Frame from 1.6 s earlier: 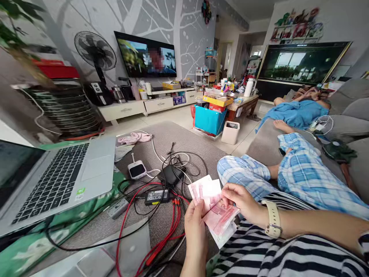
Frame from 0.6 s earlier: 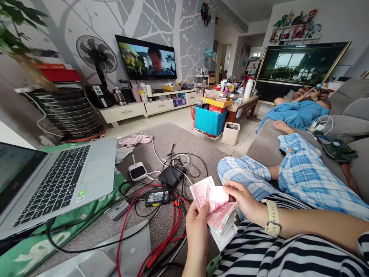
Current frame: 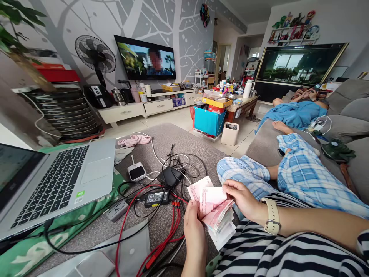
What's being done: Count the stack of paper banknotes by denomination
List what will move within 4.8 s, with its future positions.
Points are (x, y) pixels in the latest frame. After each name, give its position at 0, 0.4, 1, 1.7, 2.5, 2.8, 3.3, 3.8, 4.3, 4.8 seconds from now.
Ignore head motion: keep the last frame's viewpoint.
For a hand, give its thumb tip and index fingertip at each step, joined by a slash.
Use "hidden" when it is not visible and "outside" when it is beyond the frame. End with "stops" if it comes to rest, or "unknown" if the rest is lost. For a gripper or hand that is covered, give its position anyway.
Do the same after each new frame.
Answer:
left hand: (197, 201)/(200, 197) (201, 201)/(203, 200) (206, 201)/(203, 197) (203, 200)/(205, 196) (202, 199)/(205, 197) (204, 200)/(205, 203) (207, 201)/(206, 198) (208, 202)/(205, 197) (201, 200)/(204, 196) (203, 201)/(206, 196)

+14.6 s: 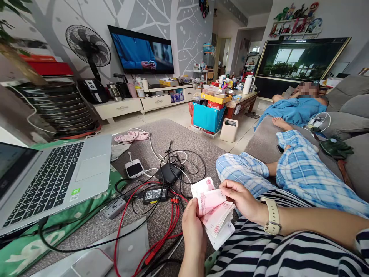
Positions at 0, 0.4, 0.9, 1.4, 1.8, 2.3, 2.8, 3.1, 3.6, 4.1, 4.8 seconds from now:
stack of paper banknotes: (214, 211) (214, 212) (219, 213) (221, 213) (220, 214) (205, 217) (202, 197) (200, 197) (197, 199) (196, 210) (201, 220)
left hand: (200, 200)/(201, 197) (200, 198)/(202, 199) (205, 198)/(209, 202) (205, 197)/(209, 202) (202, 197)/(206, 198) (197, 198)/(202, 198) (183, 199)/(196, 188) (208, 205)/(196, 191) (200, 203)/(194, 194) (189, 206)/(195, 199) (205, 216)/(212, 209)
right hand: (221, 190)/(222, 196) (219, 194)/(223, 198) (219, 187)/(223, 193) (220, 185)/(223, 187) (221, 186)/(224, 191) (225, 206)/(213, 200) (203, 196)/(196, 180) (198, 193)/(196, 191) (195, 191)/(191, 192) (189, 200)/(187, 194) (198, 191)/(190, 192)

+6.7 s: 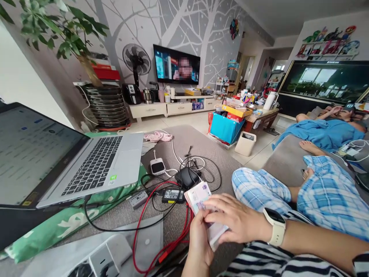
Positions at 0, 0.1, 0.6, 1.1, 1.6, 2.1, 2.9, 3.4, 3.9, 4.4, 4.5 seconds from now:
stack of paper banknotes: (205, 209) (205, 210) (206, 210) (218, 215) (223, 219) (221, 203) (222, 197) (217, 202) (230, 206) (227, 204) (226, 205)
left hand: (212, 212)/(212, 207) (212, 211)/(213, 207) (213, 211)/(216, 204) (224, 214)/(227, 210) (226, 216)/(230, 213) (215, 205)/(215, 202) (222, 209)/(221, 204) (219, 209)/(220, 203) (224, 210)/(224, 202) (224, 208)/(222, 201) (223, 207)/(221, 202)
right hand: (220, 250)/(206, 223) (220, 250)/(206, 224) (219, 248)/(208, 222) (213, 213)/(206, 185) (218, 199)/(216, 202) (221, 193)/(217, 194) (228, 190)/(220, 191) (219, 198)/(213, 197) unknown

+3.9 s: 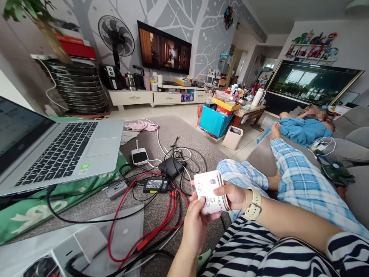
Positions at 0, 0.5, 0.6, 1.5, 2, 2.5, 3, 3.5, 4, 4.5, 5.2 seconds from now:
stack of paper banknotes: (210, 192) (208, 191) (207, 191) (198, 189) (200, 189) (199, 188) (201, 189) (199, 190) (200, 190) (200, 191) (204, 203)
left hand: (205, 196)/(205, 189) (204, 194)/(204, 189) (203, 194)/(202, 189) (196, 192)/(201, 188) (198, 192)/(202, 188) (199, 191)/(202, 189) (204, 193)/(202, 191) (195, 193)/(196, 189) (196, 194)/(197, 192) (196, 193)/(198, 191) (199, 194)/(199, 189)

